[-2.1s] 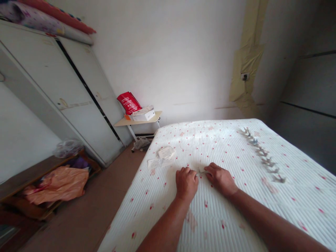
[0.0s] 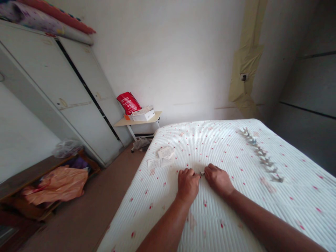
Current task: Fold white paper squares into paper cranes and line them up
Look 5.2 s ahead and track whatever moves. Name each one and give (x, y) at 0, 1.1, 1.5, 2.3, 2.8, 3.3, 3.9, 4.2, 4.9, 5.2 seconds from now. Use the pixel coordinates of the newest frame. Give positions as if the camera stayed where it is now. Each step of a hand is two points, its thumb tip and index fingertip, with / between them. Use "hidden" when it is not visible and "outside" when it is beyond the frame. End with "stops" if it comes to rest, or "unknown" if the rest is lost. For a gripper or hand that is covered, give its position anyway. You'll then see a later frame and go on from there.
left hand: (198, 177)/(198, 181) (198, 179)/(199, 177) (201, 177)/(202, 177) (200, 178)/(202, 174) (198, 177)/(201, 173) (199, 177)/(202, 173) (199, 178)/(202, 174) (199, 177)/(201, 173) (200, 178)/(199, 169) (202, 181)/(196, 166)
right hand: (207, 171)/(207, 176) (206, 169)/(206, 173) (206, 171)/(205, 173) (206, 172)/(202, 174) (207, 173)/(203, 168) (204, 173)/(202, 171) (204, 172)/(201, 173) (204, 172)/(202, 171) (202, 176)/(200, 178) (206, 171)/(205, 174)

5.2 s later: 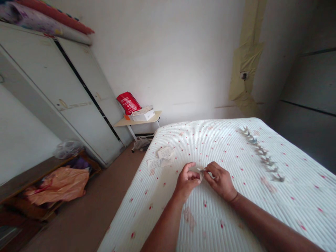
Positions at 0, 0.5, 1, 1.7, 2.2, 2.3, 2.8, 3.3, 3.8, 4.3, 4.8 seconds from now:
partly folded white paper crane: (200, 172) (200, 172) (202, 174) (210, 172) stops
left hand: (202, 181)/(196, 165) (201, 181)/(196, 172) (199, 179)/(202, 176) (199, 180)/(198, 169) (200, 180)/(200, 172) (201, 178)/(202, 173) (205, 179)/(210, 177) (206, 175)/(208, 174) (204, 175)/(210, 173) (204, 176)/(205, 174) (205, 176)/(209, 174)
right hand: (206, 171)/(205, 174) (206, 171)/(205, 175) (205, 171)/(205, 175) (214, 168)/(214, 173) (214, 171)/(214, 174) (216, 170)/(213, 171) (220, 173)/(211, 173) (223, 172)/(215, 170) (221, 172)/(213, 172) (219, 173)/(214, 175) (219, 173)/(213, 175)

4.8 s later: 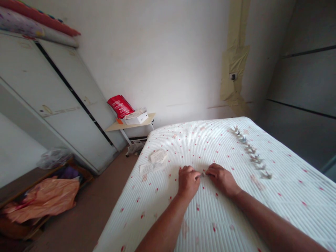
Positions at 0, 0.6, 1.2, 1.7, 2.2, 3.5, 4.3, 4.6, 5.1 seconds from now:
right hand: (212, 174)/(206, 177) (213, 171)/(205, 171) (212, 170)/(205, 171) (216, 166)/(210, 165) (212, 170)/(204, 167) (205, 171)/(202, 174) stops

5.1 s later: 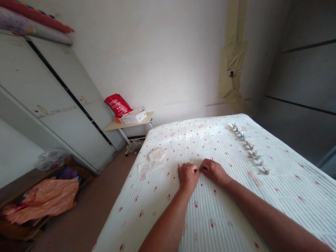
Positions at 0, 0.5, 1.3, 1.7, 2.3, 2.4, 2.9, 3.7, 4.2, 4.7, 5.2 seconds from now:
left hand: (197, 171)/(198, 172) (196, 171)/(198, 173) (197, 171)/(198, 172) (193, 173)/(198, 167) (195, 174)/(200, 171) (195, 175)/(201, 172) (197, 177)/(201, 176) (197, 177)/(203, 175) (197, 177)/(201, 175) (194, 177)/(200, 174) (197, 182)/(201, 174)
right hand: (203, 168)/(200, 172) (202, 169)/(201, 172) (207, 167)/(204, 165) (209, 173)/(206, 176) (206, 175)/(204, 175) (206, 174)/(205, 175) (208, 173)/(202, 173) (207, 174)/(201, 172) (213, 171)/(205, 171) (214, 173)/(205, 172) (216, 178)/(210, 176)

